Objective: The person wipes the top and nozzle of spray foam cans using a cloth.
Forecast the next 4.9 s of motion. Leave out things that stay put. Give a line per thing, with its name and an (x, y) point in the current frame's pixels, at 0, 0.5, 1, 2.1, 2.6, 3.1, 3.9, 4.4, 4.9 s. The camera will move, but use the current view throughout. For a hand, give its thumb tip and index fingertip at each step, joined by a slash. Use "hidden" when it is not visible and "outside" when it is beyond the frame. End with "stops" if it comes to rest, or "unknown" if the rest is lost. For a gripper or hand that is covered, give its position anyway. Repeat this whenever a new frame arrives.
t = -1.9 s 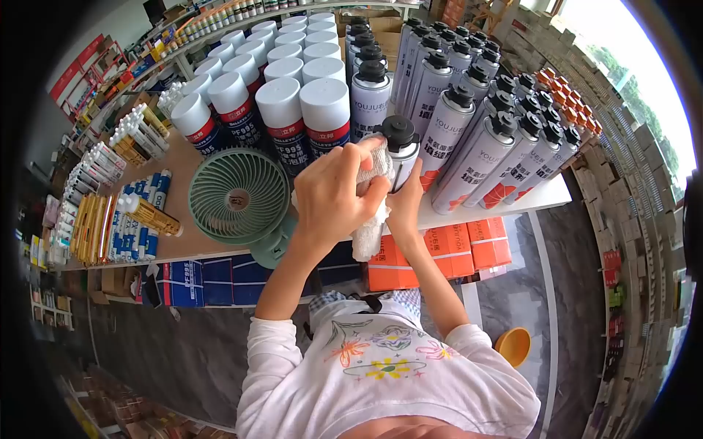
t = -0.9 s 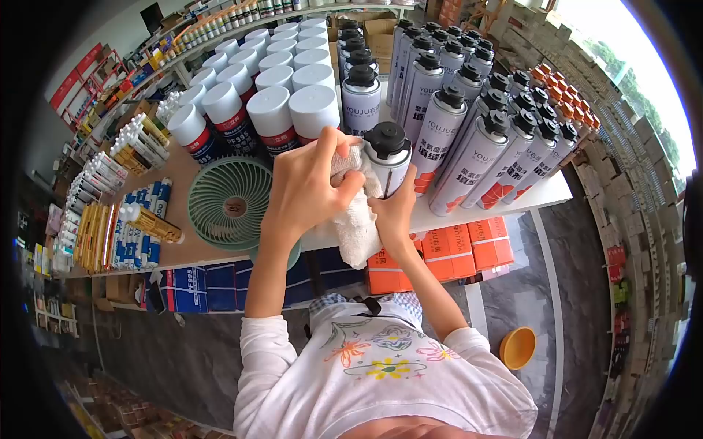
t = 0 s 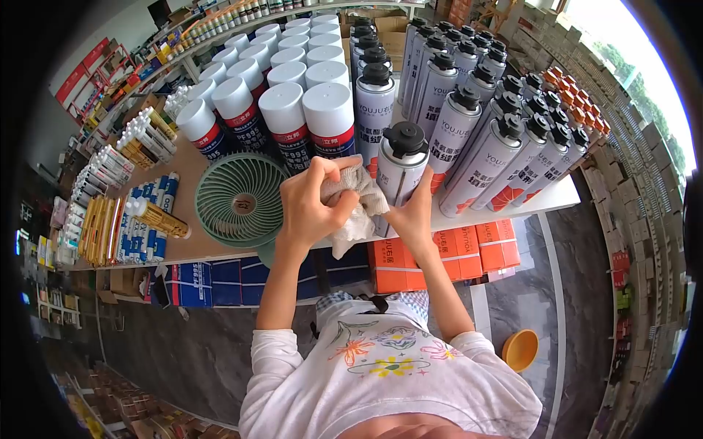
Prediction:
off-white cloth: (358, 209) (365, 218) (380, 227) (366, 194) (382, 221) (360, 203) (374, 196) stops
silver spray foam can with black nozzle: (397, 183) (399, 182) (409, 175) (400, 179) stops
left hand: (347, 187)/(330, 180) (369, 193)/(376, 165) (395, 183)/(400, 164) (362, 178)/(339, 157) (392, 203)/(377, 188) (364, 171)/(358, 155) (390, 205)/(364, 203) (388, 193)/(370, 198) (385, 192)/(364, 197)
right hand: (365, 197)/(410, 156) (374, 200)/(397, 155) (377, 188)/(403, 164) (371, 191)/(409, 163) stops

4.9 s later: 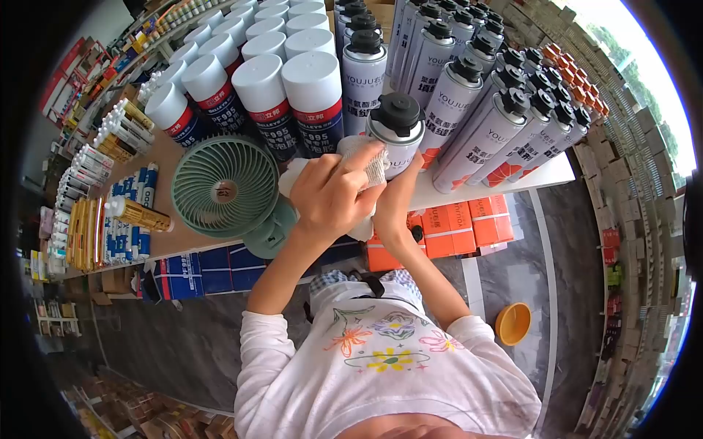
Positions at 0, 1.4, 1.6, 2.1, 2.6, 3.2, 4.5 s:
off-white cloth: (371, 173) (379, 195) (374, 196) (361, 200) (368, 204) (379, 196) (337, 212)
silver spray foam can with black nozzle: (395, 154) (394, 146) (393, 146) (389, 147) (390, 146) (392, 129) (380, 155)
left hand: (380, 172)/(357, 181) (377, 186)/(384, 155) (382, 186)/(381, 154) (363, 170)/(367, 142) (366, 174)/(369, 148) (383, 186)/(392, 158) (332, 194)/(330, 159)
right hand: (361, 166)/(401, 139) (359, 175)/(387, 138) (357, 176)/(388, 141) (355, 172)/(386, 142) (355, 182)/(386, 140) (388, 156)/(383, 150) (359, 185)/(385, 136)

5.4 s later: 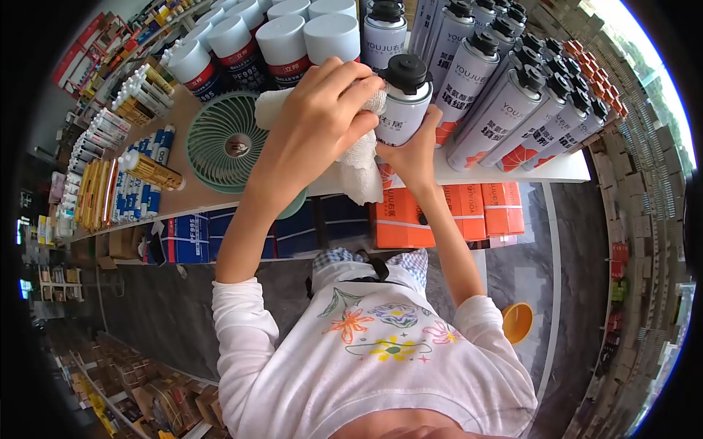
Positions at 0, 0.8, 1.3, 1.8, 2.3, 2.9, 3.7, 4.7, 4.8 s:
off-white cloth: (358, 148) (394, 159) (350, 156) (363, 132) (379, 144) (365, 121) (368, 142) (354, 141) (359, 141)
silver spray foam can with black nozzle: (400, 119) (397, 97) (397, 116) (403, 125) (405, 113) (399, 113) (402, 113) (392, 115) (393, 114)
left hand: (365, 118)/(382, 88) (402, 150)/(419, 120) (345, 139)/(358, 106) (368, 129)/(379, 92) (380, 139)/(390, 104) (368, 121)/(379, 90) (372, 121)/(388, 88) (356, 124)/(358, 91) (359, 127)/(362, 91)
right hand: (376, 140)/(414, 105) (373, 127)/(410, 107) (378, 143)/(390, 99) (374, 139)/(407, 98) (365, 128)/(403, 103) (375, 126)/(404, 103) (366, 125)/(407, 102) stops

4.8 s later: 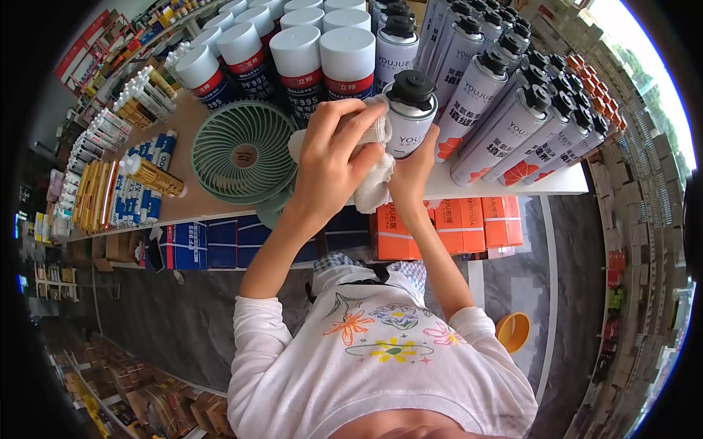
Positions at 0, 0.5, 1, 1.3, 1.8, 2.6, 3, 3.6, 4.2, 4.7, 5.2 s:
off-white cloth: (373, 159) (376, 168) (376, 184) (372, 167) (387, 181) (328, 182) (353, 199) (402, 221) (443, 260) (452, 258) (381, 237)
left hand: (373, 145)/(379, 109) (384, 147)/(396, 113) (389, 153)/(410, 123) (374, 134)/(389, 100) (397, 153)/(410, 124) (311, 172)/(302, 133) (358, 202)/(333, 177) (259, 194)/(318, 222) (380, 235)/(376, 198) (415, 244)/(419, 237) (352, 211)/(351, 201)
right hand: (372, 141)/(412, 120) (380, 136)/(411, 121) (379, 138)/(418, 120) (374, 135)/(415, 117) (376, 141)/(415, 116) (374, 165)/(432, 128) (341, 243)/(377, 187) (421, 223)/(422, 197) (481, 243)/(452, 226) (495, 247)/(472, 225) (441, 240)/(423, 229)

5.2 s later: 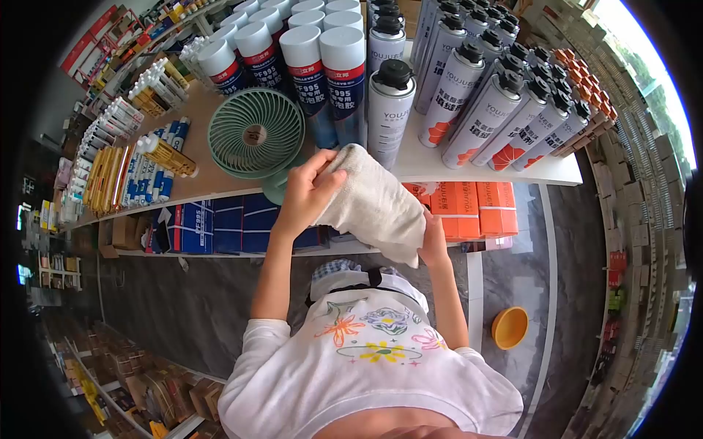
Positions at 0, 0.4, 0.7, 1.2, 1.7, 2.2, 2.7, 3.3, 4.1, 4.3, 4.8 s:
off-white cloth: (371, 204) (338, 202) (340, 195) (360, 174) (355, 194) (337, 196) (331, 183) (334, 195) (374, 212) (373, 209) (370, 187)
left hand: (343, 173)/(344, 167) (334, 181)/(345, 173) (341, 171)/(342, 153) (349, 176)/(343, 155) (329, 179)/(329, 168) (315, 171)/(347, 168) (280, 166)/(314, 158) (293, 168)/(316, 157) (332, 191)/(321, 156) (350, 199)/(353, 180) (349, 216)/(348, 196)
right hand: (429, 212)/(412, 203) (403, 201)/(405, 180) (361, 178)/(363, 166) (382, 171)/(381, 159) (383, 179)/(386, 172) (366, 206)/(373, 166) (339, 208)/(341, 199) (357, 211)/(351, 207) (395, 185)/(382, 190) (391, 192)/(384, 187) (395, 196)/(360, 196)

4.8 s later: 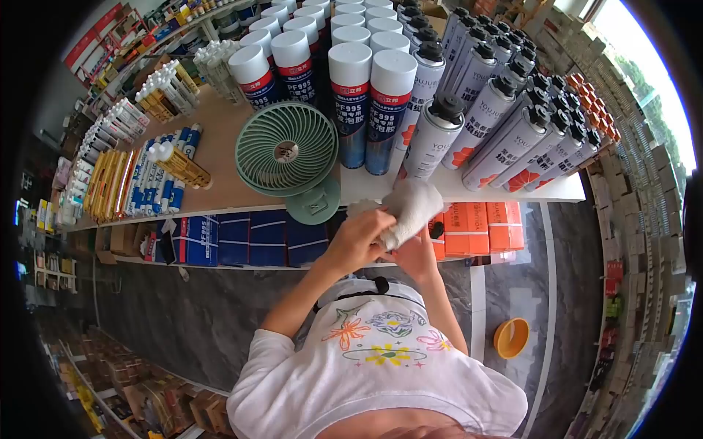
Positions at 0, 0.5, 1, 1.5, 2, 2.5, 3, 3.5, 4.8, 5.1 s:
off-white cloth: (406, 211) (403, 226) (374, 253) (375, 245) (422, 228) (428, 137) (424, 160) (420, 130) (358, 187) (360, 195)
left hand: (390, 240)/(393, 222) (388, 223)/(369, 190) (377, 227)/(378, 235) (377, 219)/(380, 226) (416, 222)/(411, 209) (430, 161)/(438, 136) (424, 182)/(434, 158) (421, 147)/(424, 129) (355, 195)/(344, 184) (359, 204)/(348, 193)
right hand: (426, 219)/(390, 218) (442, 211)/(408, 200) (413, 217)/(379, 224) (411, 212)/(392, 227) (430, 208)/(423, 193) (419, 166)/(441, 113) (411, 148)/(434, 116) (408, 150)/(438, 118) (418, 183)/(439, 131) (414, 188)/(415, 154)

